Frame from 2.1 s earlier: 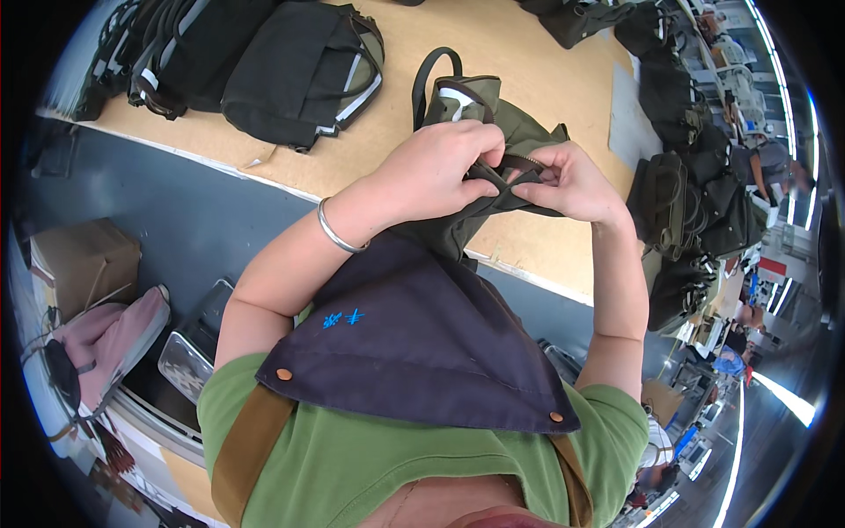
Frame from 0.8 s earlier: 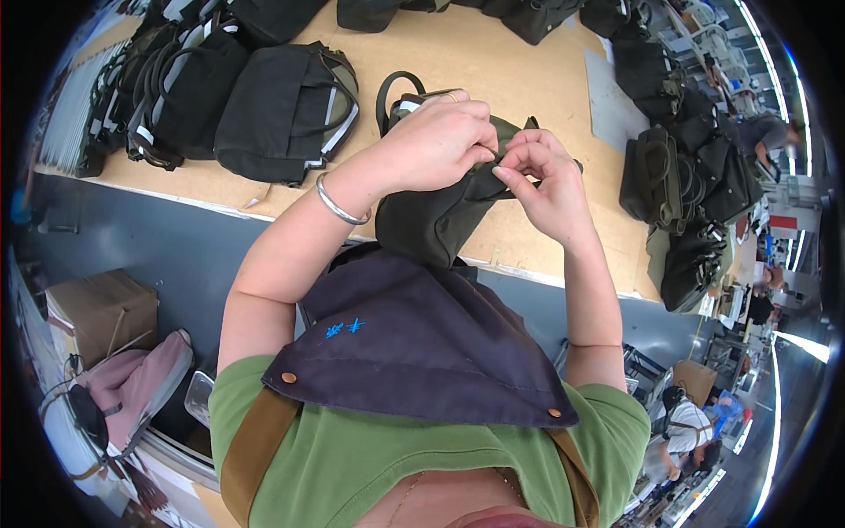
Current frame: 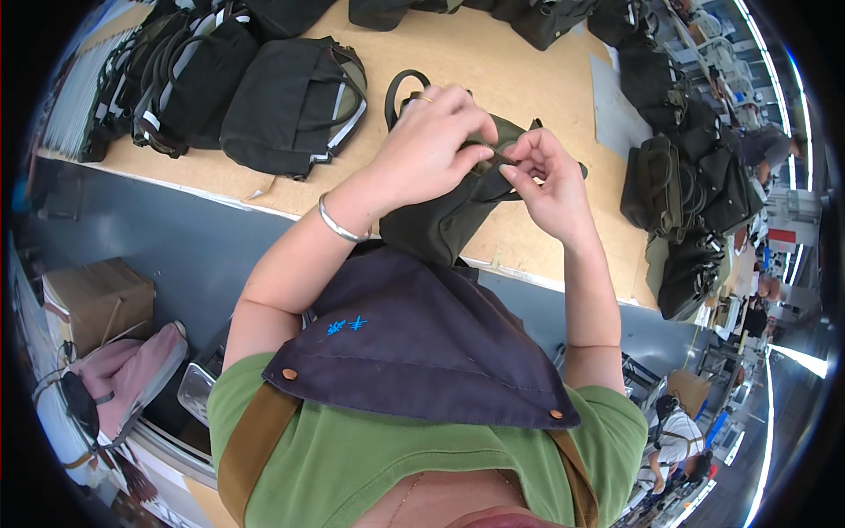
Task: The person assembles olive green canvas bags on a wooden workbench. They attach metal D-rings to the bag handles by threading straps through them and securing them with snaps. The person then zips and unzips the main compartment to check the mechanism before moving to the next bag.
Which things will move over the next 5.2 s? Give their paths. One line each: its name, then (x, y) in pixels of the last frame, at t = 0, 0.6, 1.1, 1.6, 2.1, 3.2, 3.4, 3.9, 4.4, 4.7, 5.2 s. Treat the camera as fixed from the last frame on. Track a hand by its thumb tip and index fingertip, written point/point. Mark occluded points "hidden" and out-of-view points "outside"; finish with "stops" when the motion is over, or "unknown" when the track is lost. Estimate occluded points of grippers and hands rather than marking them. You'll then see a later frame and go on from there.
olive green canvas bag: (462, 176) (460, 168) (474, 156) (470, 156) (475, 149) (473, 168) stops
left hand: (484, 150)/(480, 139) (486, 187)/(479, 182) (409, 170)/(408, 171) (452, 178)/(455, 177) (442, 196)/(445, 191) (445, 180)/(447, 158) (448, 181)/(448, 158) (451, 179)/(449, 156) (450, 181)/(447, 162) (449, 184)/(448, 163) (456, 166)/(454, 151)
right hand: (504, 170)/(515, 158) (502, 178)/(511, 158) (533, 201)/(530, 184) (506, 205)/(504, 192) (479, 176)/(478, 174) (480, 182)/(472, 175) (481, 183)/(474, 177) (488, 186)/(477, 180) (480, 191)/(471, 189) (474, 194)/(479, 192) (488, 172)/(485, 165)

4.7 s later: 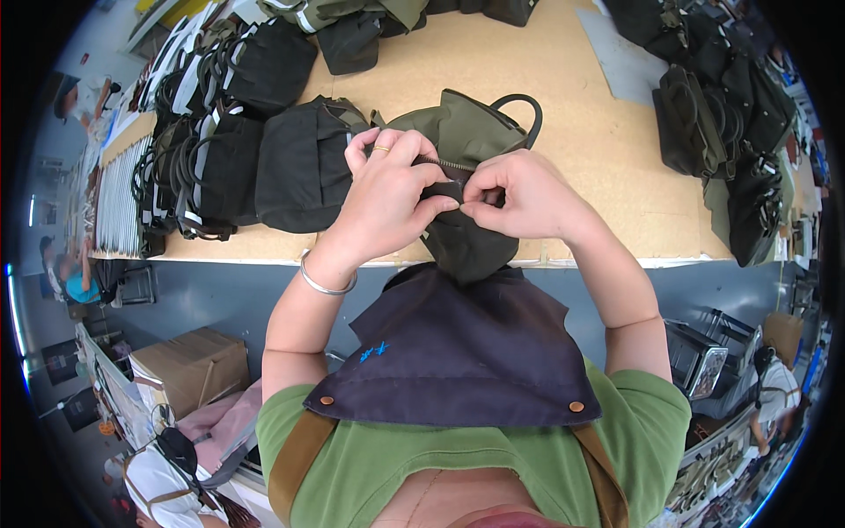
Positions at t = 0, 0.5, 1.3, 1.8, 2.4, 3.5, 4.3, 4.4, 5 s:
left hand: (444, 205)/(436, 186) (443, 187)/(434, 175) (445, 180)/(430, 173) (447, 176)/(433, 169) (451, 175)/(437, 169) (434, 187)/(437, 178) (441, 189)/(444, 179) stops
right hand: (469, 208)/(477, 202) (480, 180)/(476, 174) (481, 168)/(478, 161) (476, 175)/(473, 164) (476, 175)/(473, 167) (463, 204)/(459, 197) (469, 203)/(469, 198) stops

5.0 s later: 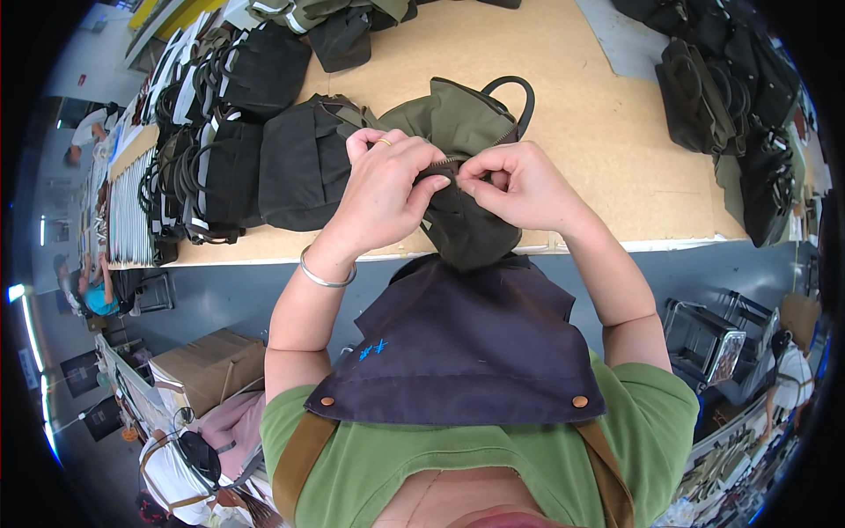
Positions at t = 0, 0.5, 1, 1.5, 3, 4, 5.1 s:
left hand: (437, 182)/(437, 169) (440, 184)/(440, 166) (437, 181)/(453, 184) (436, 193)/(436, 193) (434, 193)/(440, 169) (447, 181)/(447, 167) (451, 169)/(447, 163)
right hand: (468, 188)/(464, 188) (469, 193)/(465, 190) (467, 190)/(462, 189) (460, 193)/(457, 188) (460, 202)/(457, 194) (477, 167)/(471, 175) (484, 167)/(481, 162)

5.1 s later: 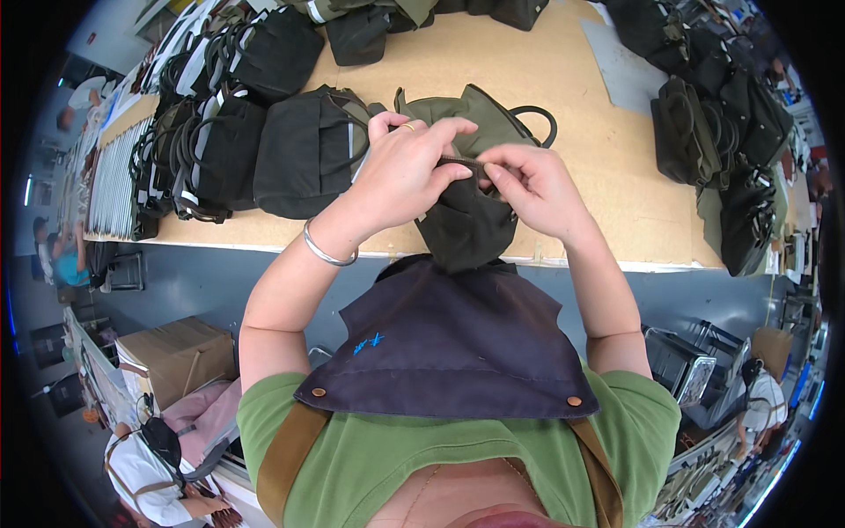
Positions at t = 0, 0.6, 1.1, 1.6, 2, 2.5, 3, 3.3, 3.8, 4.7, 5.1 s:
olive green canvas bag: (465, 177) (469, 177) (466, 186) (467, 192) (470, 195) (467, 193) (468, 192) (486, 180) (466, 157) (641, 109) (654, 107)
left hand: (461, 170)/(458, 163) (452, 180)/(456, 171) (436, 184)/(438, 170) (462, 207)/(467, 189) (471, 213)/(468, 207) (464, 202)/(466, 193) (470, 205)/(474, 193) (471, 232)/(477, 224) (383, 177)/(370, 157) (447, 238)/(448, 231) (434, 231)/(430, 223)
right hand: (491, 172)/(488, 168) (464, 207)/(476, 199) (496, 224)/(503, 187) (503, 206)/(499, 200) (497, 195)/(491, 191) (512, 202)/(501, 198) (501, 196)/(496, 195) (512, 222)/(508, 214) (581, 182)/(595, 165) (656, 102)/(659, 103) (668, 123)/(685, 126)

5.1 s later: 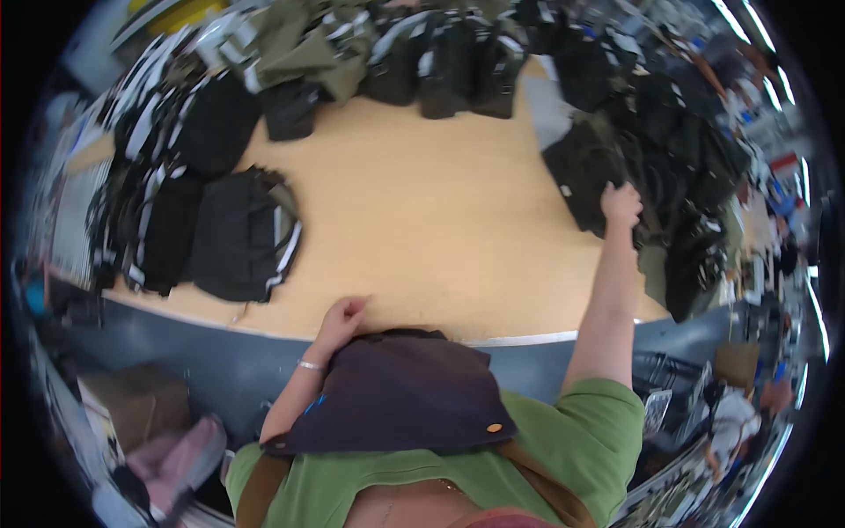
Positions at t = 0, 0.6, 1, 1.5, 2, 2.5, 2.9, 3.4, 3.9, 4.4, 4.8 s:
olive green canvas bag: (590, 172) (542, 204) stops
olive green canvas bag: (244, 235) (250, 234) (319, 224) (351, 251) (366, 243) (370, 245) (352, 243) (358, 246) (368, 249) (367, 263) (363, 262)
left hand: (361, 312)/(358, 302) (299, 252)/(288, 241) (224, 222)/(227, 220) (287, 226)/(294, 221) (294, 237)/(275, 218) (356, 272)/(354, 259) (275, 230)/(282, 215) (346, 271)/(350, 268) (356, 301)/(352, 291) (355, 288)/(351, 274) (357, 281)/(350, 273)
right hand: (606, 184)/(626, 184) (397, 284)/(393, 270) (393, 243)/(403, 221) (403, 251)/(405, 250) (429, 256)/(431, 253) (384, 259)/(374, 255) (421, 249)/(413, 239) (390, 258)/(384, 251) (385, 292)/(375, 266) (376, 239)/(373, 236) (382, 234)/(372, 230)

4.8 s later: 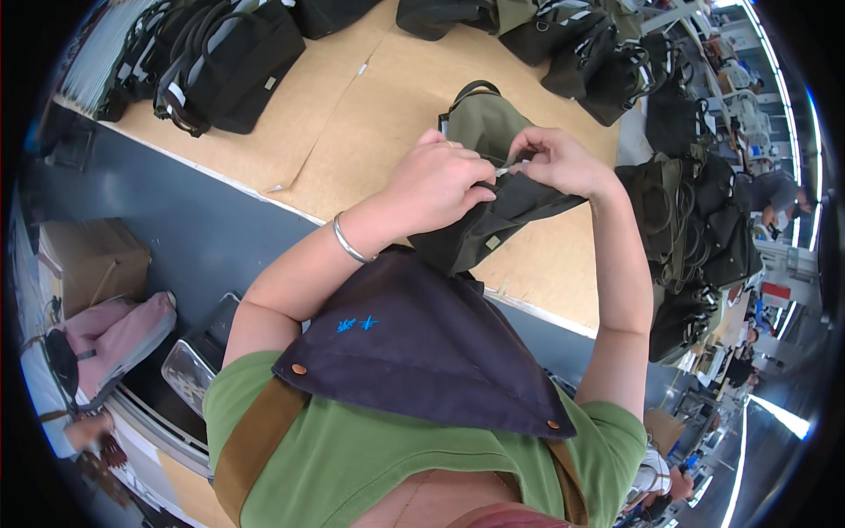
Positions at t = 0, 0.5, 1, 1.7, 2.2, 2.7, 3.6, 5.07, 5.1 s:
left hand: (488, 197)/(483, 187) (493, 194)/(490, 188) (496, 195)/(491, 189) (495, 193)/(488, 189) (494, 194)/(486, 191) (493, 195)/(485, 191) (493, 202)/(491, 191) (507, 186)/(494, 186) (507, 187)/(494, 187)
right hand: (515, 165)/(504, 157) (524, 181)/(507, 179) (529, 186)/(508, 184) (526, 185)/(508, 183) (524, 185)/(507, 184) (528, 190)/(509, 189) (517, 201)/(508, 192) (522, 171)/(519, 171) (522, 171)/(520, 171)

